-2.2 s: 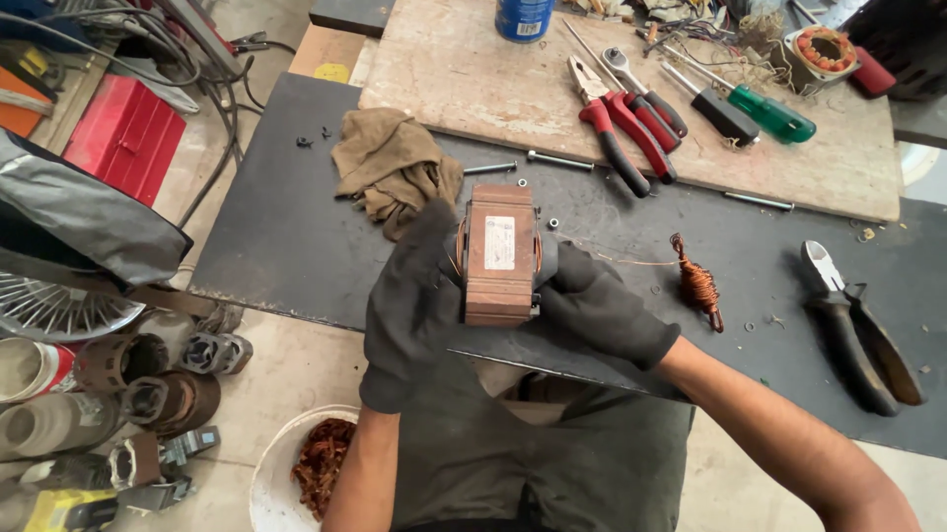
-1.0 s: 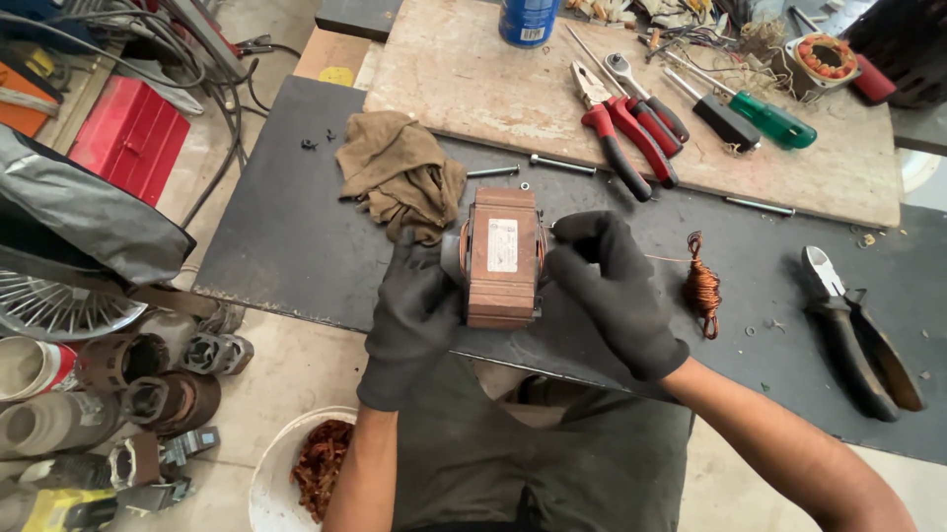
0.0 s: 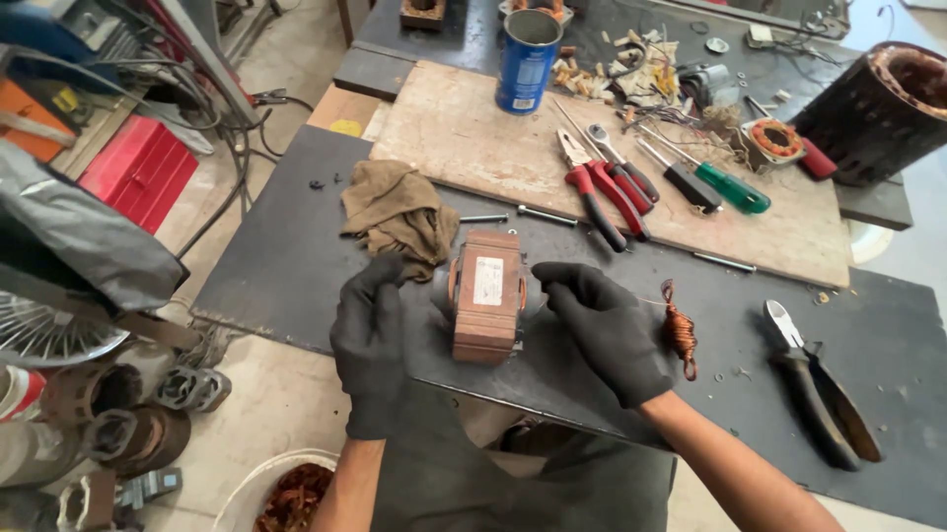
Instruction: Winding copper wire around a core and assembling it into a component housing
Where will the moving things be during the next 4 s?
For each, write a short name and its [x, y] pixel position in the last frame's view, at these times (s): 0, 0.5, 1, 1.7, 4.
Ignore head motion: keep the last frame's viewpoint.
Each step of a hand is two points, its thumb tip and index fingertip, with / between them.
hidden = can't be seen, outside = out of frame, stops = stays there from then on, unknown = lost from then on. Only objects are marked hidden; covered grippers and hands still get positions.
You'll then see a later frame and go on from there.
left hand: [386, 284]/[392, 262] [434, 320]/[428, 312] [432, 330]/[437, 302] [448, 328]/[457, 307] [335, 502]/[338, 495]
right hand: [543, 287]/[538, 273] [516, 327]/[526, 293] [544, 315]/[530, 287] [542, 318]/[537, 289] outside

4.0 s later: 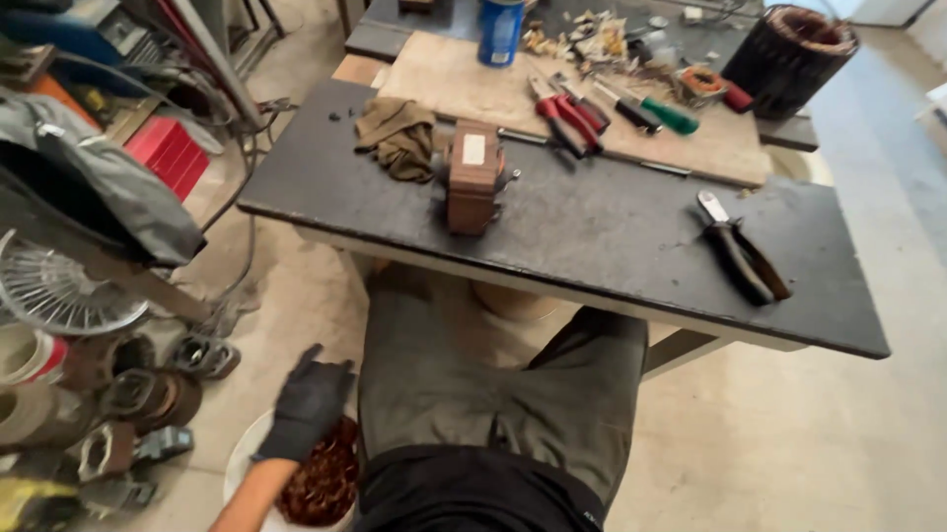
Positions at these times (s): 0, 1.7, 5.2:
left hand: [348, 374]/[350, 372] [520, 436]/[544, 419] [517, 429]/[536, 416]
right hand: [923, 375]/[918, 356] [560, 455]/[560, 493] [554, 440]/[543, 452]

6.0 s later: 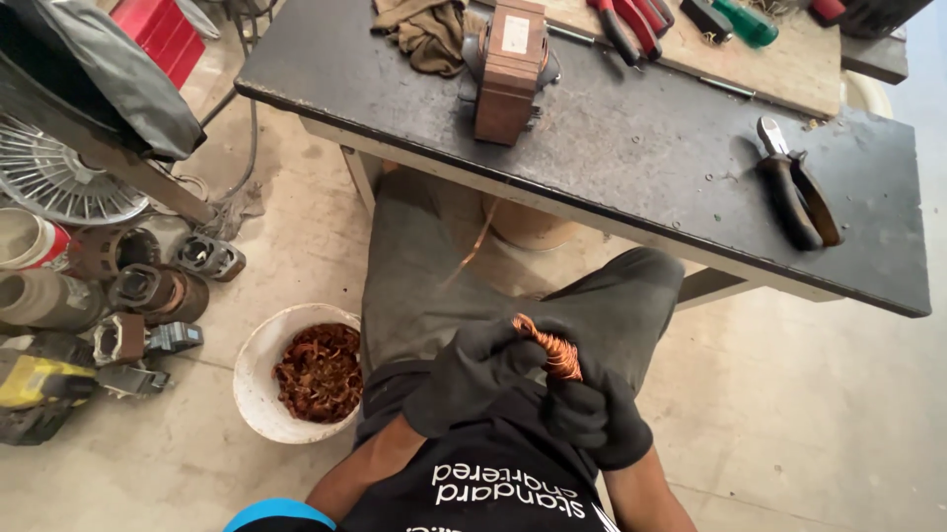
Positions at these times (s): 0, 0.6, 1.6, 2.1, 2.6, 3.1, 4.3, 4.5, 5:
wound copper wire bundle: [559, 355] [564, 353] [566, 357] [555, 340] [546, 340] [558, 346] [595, 352] [537, 393] [565, 436]
left hand: [542, 347]/[566, 328] [538, 342]/[556, 344] [551, 362]/[572, 338] [533, 342]/[538, 317] [525, 337]/[533, 327] [537, 348]/[539, 322] [542, 348]/[558, 332] [534, 357]/[534, 345] [535, 329]/[547, 325]
right hand: [580, 367]/[576, 404] [559, 367]/[545, 398] [575, 400]/[564, 413] [570, 369]/[551, 376] [546, 355]/[542, 324] [594, 369]/[579, 355] [593, 360]/[576, 340] [568, 395]/[554, 372] [598, 413]/[573, 398]

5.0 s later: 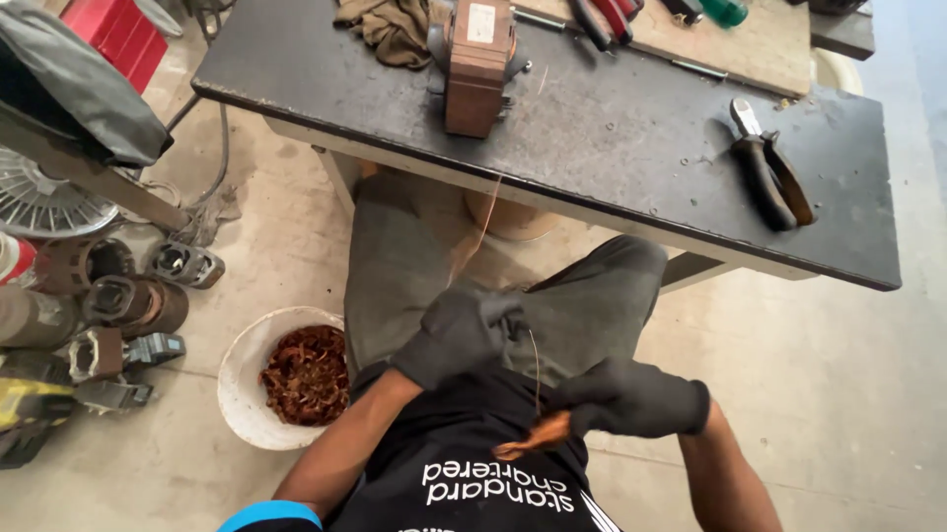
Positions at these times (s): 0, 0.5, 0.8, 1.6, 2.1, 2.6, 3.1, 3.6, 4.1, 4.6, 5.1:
wound copper wire bundle: [549, 432] [540, 398] [570, 412] [581, 292] [569, 317] [589, 304] [608, 287] [650, 160] [622, 126] [630, 170] [636, 77]
left hand: [515, 325]/[528, 320] [511, 333]/[516, 329] [531, 355]/[527, 332] [522, 341]/[510, 342] [542, 353]/[530, 334] [575, 311]/[551, 306] [604, 236]/[609, 235] [623, 139]/[619, 121] [618, 56]/[647, 64] [627, 84]/[628, 48] [630, 65]/[626, 48]
right hand: [581, 406]/[556, 393] [594, 392]/[579, 380] [621, 387]/[583, 371] [620, 335]/[617, 300] [619, 344]/[611, 318] [634, 332]/[631, 313] [657, 292]/[655, 278] [681, 185]/[687, 186] [646, 144]/[644, 198] [616, 220]/[611, 232] [643, 138]/[637, 107]

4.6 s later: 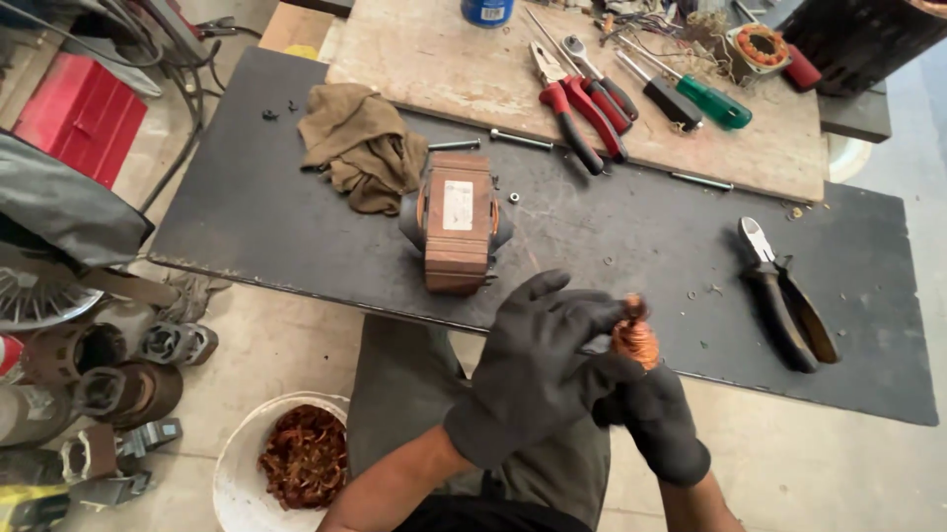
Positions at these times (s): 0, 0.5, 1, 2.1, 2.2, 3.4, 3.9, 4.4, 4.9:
wound copper wire bundle: [635, 341] [642, 329] [630, 265] [629, 265] [638, 265] [652, 212] [639, 203] stops
left hand: [631, 363]/[629, 300] [633, 333]/[627, 303] [599, 289]/[602, 227] [607, 297]/[625, 235] [601, 313]/[622, 242] [419, 242]/[412, 188] [418, 234]/[424, 207] [373, 207]/[382, 170] [400, 216]/[386, 192]
right hand: [622, 393]/[616, 395] [650, 354]/[639, 290] [669, 268]/[625, 315] [613, 244]/[601, 251] [618, 244]/[605, 248] [625, 220]/[646, 203] [491, 218]/[494, 179] [485, 200]/[486, 196] [502, 221]/[503, 212]

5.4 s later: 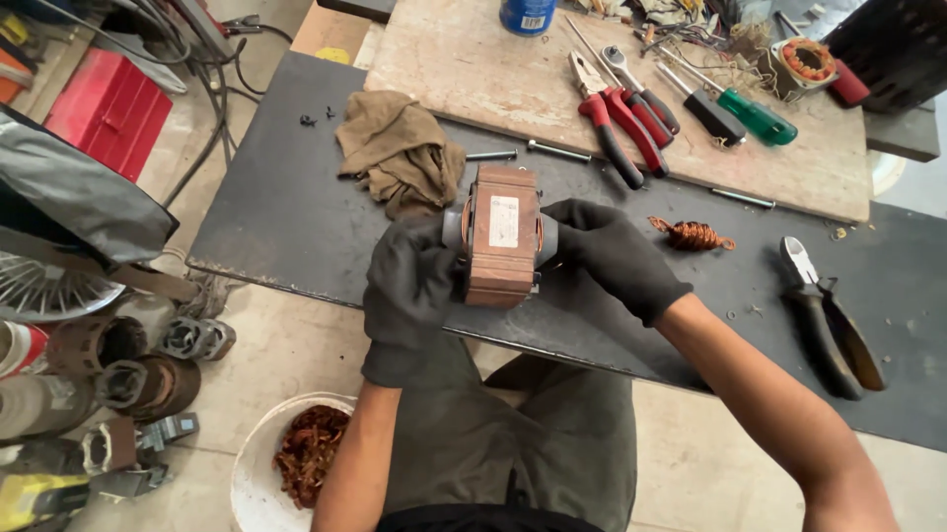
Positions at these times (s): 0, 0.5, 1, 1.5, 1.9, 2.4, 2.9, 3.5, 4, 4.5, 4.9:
left hand: [449, 244]/[432, 227] [447, 262]/[441, 246] [451, 282]/[454, 265] [454, 283]/[452, 269] [443, 267]/[451, 227] [476, 248]/[454, 187] [451, 262]/[450, 257] [455, 254]/[461, 236] [464, 245]/[452, 194] [453, 255]/[467, 207] [460, 244]/[448, 222]
right hand: [540, 226]/[536, 217] [553, 241]/[557, 208] [551, 234]/[548, 210] [545, 238]/[549, 202] [568, 229]/[563, 204] [533, 235]/[533, 225] [554, 222]/[553, 211] [559, 236]/[555, 220] [527, 259]/[522, 260] [511, 275]/[505, 264] [532, 245]/[530, 233]

